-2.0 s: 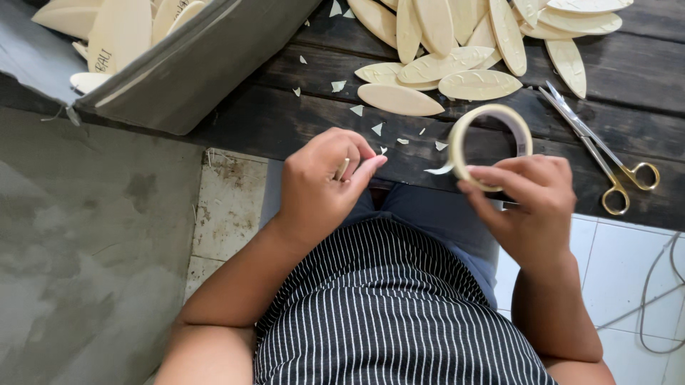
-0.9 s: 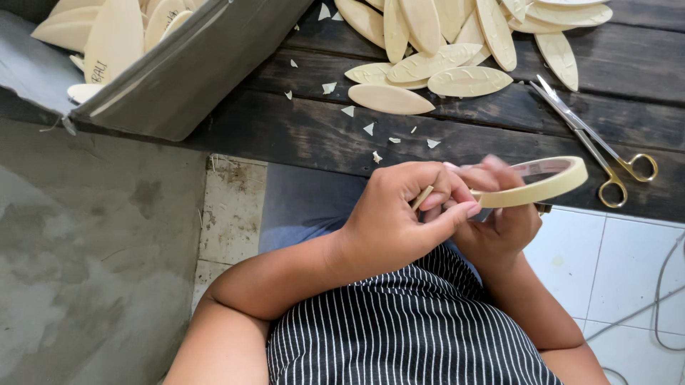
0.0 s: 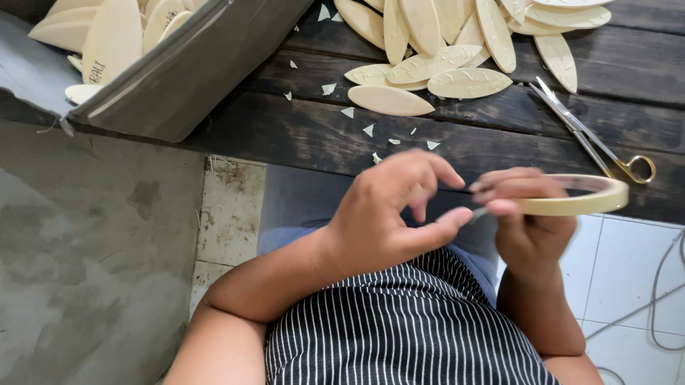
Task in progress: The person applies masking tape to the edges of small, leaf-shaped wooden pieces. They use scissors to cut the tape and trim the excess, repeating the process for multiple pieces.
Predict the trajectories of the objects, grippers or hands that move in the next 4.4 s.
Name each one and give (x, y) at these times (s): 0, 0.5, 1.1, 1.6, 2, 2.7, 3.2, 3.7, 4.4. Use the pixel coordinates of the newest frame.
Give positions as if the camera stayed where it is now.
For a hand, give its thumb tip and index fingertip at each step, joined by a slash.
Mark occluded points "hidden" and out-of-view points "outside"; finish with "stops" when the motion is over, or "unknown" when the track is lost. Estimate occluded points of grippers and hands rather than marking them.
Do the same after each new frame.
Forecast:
roll of masking tape: (567, 195) (573, 211) (562, 216) (533, 192) (531, 190) (528, 189) (529, 190) (520, 212) (534, 224)
leaf-shaped wooden piece: (438, 209) (451, 200) (463, 191) (458, 181) (457, 178) (456, 175) (457, 175) (452, 165) (458, 166)
left hand: (464, 216)/(415, 217) (448, 187)/(447, 181) (434, 185)/(451, 167) (432, 187)/(450, 159) (431, 186)/(450, 167) (428, 186)/(447, 162) (427, 186)/(448, 164) (417, 175)/(435, 161) (418, 178)/(438, 161)
right hand: (497, 196)/(489, 200) (516, 197)/(517, 196) (471, 194)/(482, 199) (451, 183)/(462, 188) (446, 179)/(460, 183) (443, 178)/(458, 181) (444, 178)/(461, 180) (441, 202)/(453, 179) (441, 178)/(464, 186)

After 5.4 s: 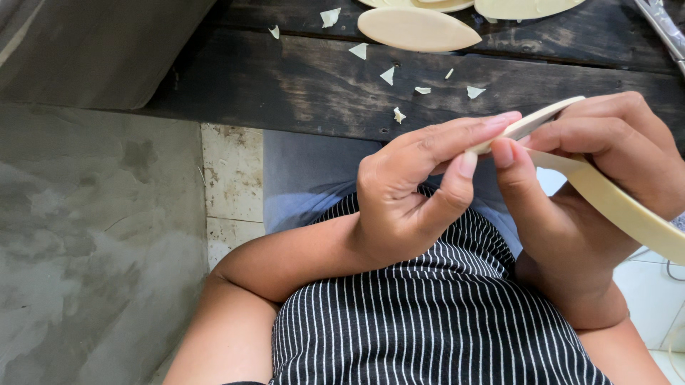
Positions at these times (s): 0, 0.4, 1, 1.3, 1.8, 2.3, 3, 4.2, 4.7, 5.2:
roll of masking tape: (634, 209) (636, 201) (653, 218) (653, 217) (653, 212) (652, 223) (674, 224) (680, 235) (683, 230) (680, 237)
leaf-shaped wooden piece: (528, 124) (524, 108) (546, 123) (547, 124) (531, 133) (499, 142) (548, 135) (574, 152) (582, 150) (519, 167)
left hand: (471, 156)/(500, 127) (468, 142)/(483, 118) (477, 166)/(500, 140) (476, 165)/(500, 141) (462, 167)/(497, 136) (494, 168)/(493, 135) (499, 168)/(507, 149) (507, 199)/(522, 166) (503, 198)/(521, 161) (525, 186)/(527, 176)
right hand: (502, 128)/(527, 151) (506, 141)/(530, 112) (535, 129)/(552, 143) (537, 129)/(555, 142) (535, 120)/(580, 88) (518, 121)/(535, 120) (531, 180)/(602, 114) (565, 159)/(600, 163) (569, 146)/(622, 155) (524, 153)/(569, 131)

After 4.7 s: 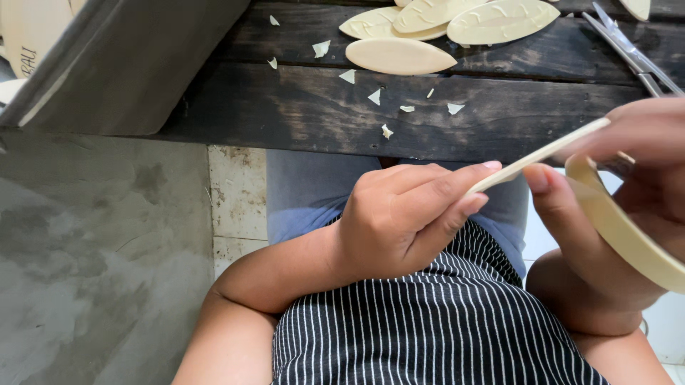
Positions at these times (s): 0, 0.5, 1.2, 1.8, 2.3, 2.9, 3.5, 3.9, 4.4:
roll of masking tape: (637, 225) (633, 230) (665, 235) (658, 241) (652, 239) (659, 243) (662, 236) outside (666, 231)
leaf-shaped wooden piece: (538, 156) (488, 173) (523, 170) (526, 172) (525, 173) (501, 179) (499, 183) (501, 176) (498, 176)
left hand: (475, 201)/(488, 167) (490, 189)/(494, 181) (484, 194)/(507, 161) (489, 198)/(507, 161) (490, 199)/(510, 163) (492, 192)/(513, 179) (487, 202)/(513, 184) (485, 194)/(507, 171) (487, 194)/(518, 170)
right hand: (534, 154)/(580, 159) (494, 161)/(530, 140) (533, 207)/(575, 170) (535, 170)/(572, 171) (536, 170)/(579, 176) (504, 183)/(531, 175) (496, 199)/(524, 172) (534, 190)/(556, 181) (527, 173)/(555, 180)

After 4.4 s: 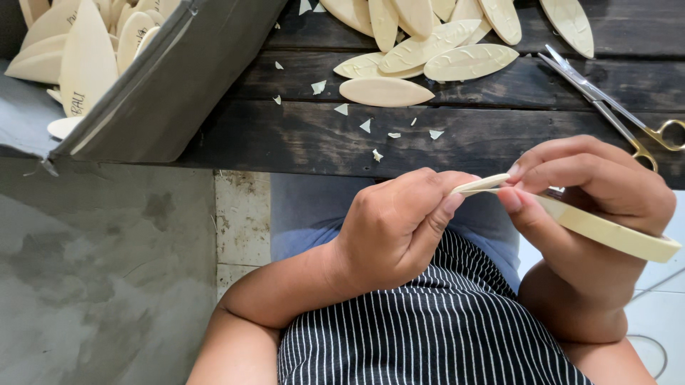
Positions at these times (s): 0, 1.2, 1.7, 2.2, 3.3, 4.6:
roll of masking tape: (610, 228) (595, 229) (593, 230) (580, 228) (612, 226) (582, 215)
leaf-shaped wooden piece: (469, 187) (470, 183) (472, 184) (456, 187) (451, 188) (426, 189)
left hand: (457, 201)/(484, 181) (459, 196)/(485, 174) (461, 199)/(483, 175) (460, 198)/(482, 186) (452, 192)/(470, 178) (450, 183)/(464, 170)
right hand: (495, 184)/(518, 189) (496, 174)/(535, 198) (498, 172)/(534, 196) (471, 181)/(489, 181) (486, 177)/(503, 186) (460, 170)/(474, 173)

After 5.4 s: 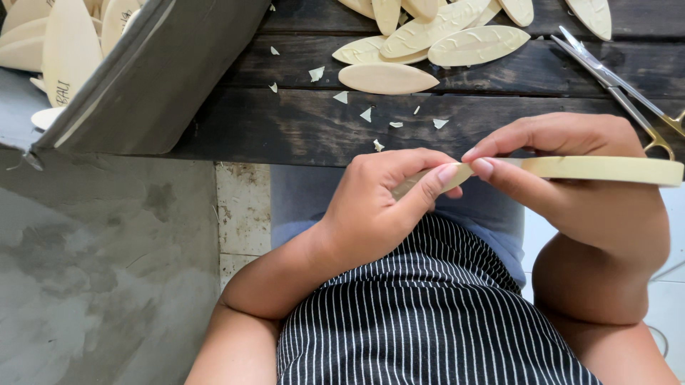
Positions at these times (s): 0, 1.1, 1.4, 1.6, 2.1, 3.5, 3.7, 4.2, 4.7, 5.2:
roll of masking tape: (599, 170) (577, 228) (575, 228) (574, 228) (578, 223) (552, 225) (550, 223) (550, 224) (560, 216) (550, 225)
leaf-shaped wooden piece: (430, 181) (444, 181) (445, 181) (446, 180) (433, 187) (416, 195) (419, 195) (410, 194) (414, 190) (416, 195)
left hand: (451, 173)/(465, 172) (450, 185)/(465, 156) (451, 185)/(467, 157) (453, 186)/(468, 159) (448, 185)/(460, 179) (445, 193)/(451, 183) (444, 194)/(454, 183) (444, 187)/(449, 186) (446, 182)/(453, 179) (443, 188)/(457, 180)
right hand: (475, 165)/(472, 162) (469, 174)/(492, 177) (472, 173)/(494, 176) (471, 170)/(494, 176) (464, 179)/(488, 173) (457, 196)/(466, 197) (459, 194)/(468, 195) (454, 189)/(462, 192) (456, 183)/(469, 183) (463, 188)/(470, 192)

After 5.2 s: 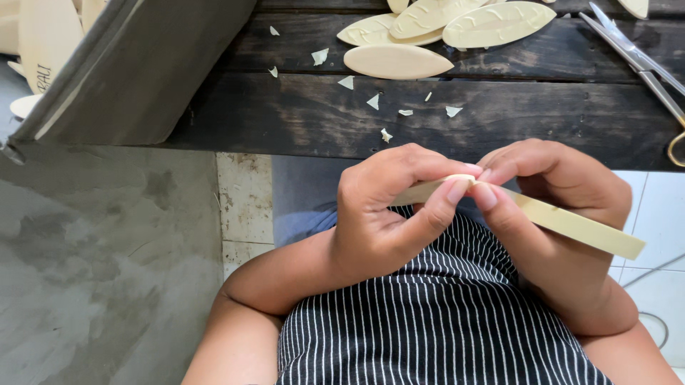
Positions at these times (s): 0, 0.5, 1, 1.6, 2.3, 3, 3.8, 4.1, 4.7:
roll of masking tape: (575, 226) (594, 227) (591, 227) (568, 234) (608, 189) (607, 196) (601, 203) (595, 201) (553, 198)
leaf-shaped wooden piece: (428, 190) (432, 189) (430, 190) (419, 190) (426, 181) (426, 187) (422, 184) (420, 181) (421, 166)
left hand: (459, 185)/(474, 175) (465, 186)/(476, 179) (462, 185)/(472, 177) (455, 192)/(460, 182) (456, 174)/(471, 172) (467, 185)/(466, 184) (461, 181)/(451, 185) (457, 174)/(453, 181) (448, 152)/(448, 165)
right hand: (479, 183)/(487, 188) (488, 177)/(500, 179) (489, 172)/(501, 178) (473, 193)/(479, 185) (483, 164)/(499, 161) (488, 177)/(491, 171) (473, 177)/(481, 165) (463, 178)/(475, 170) (465, 161)/(473, 161)

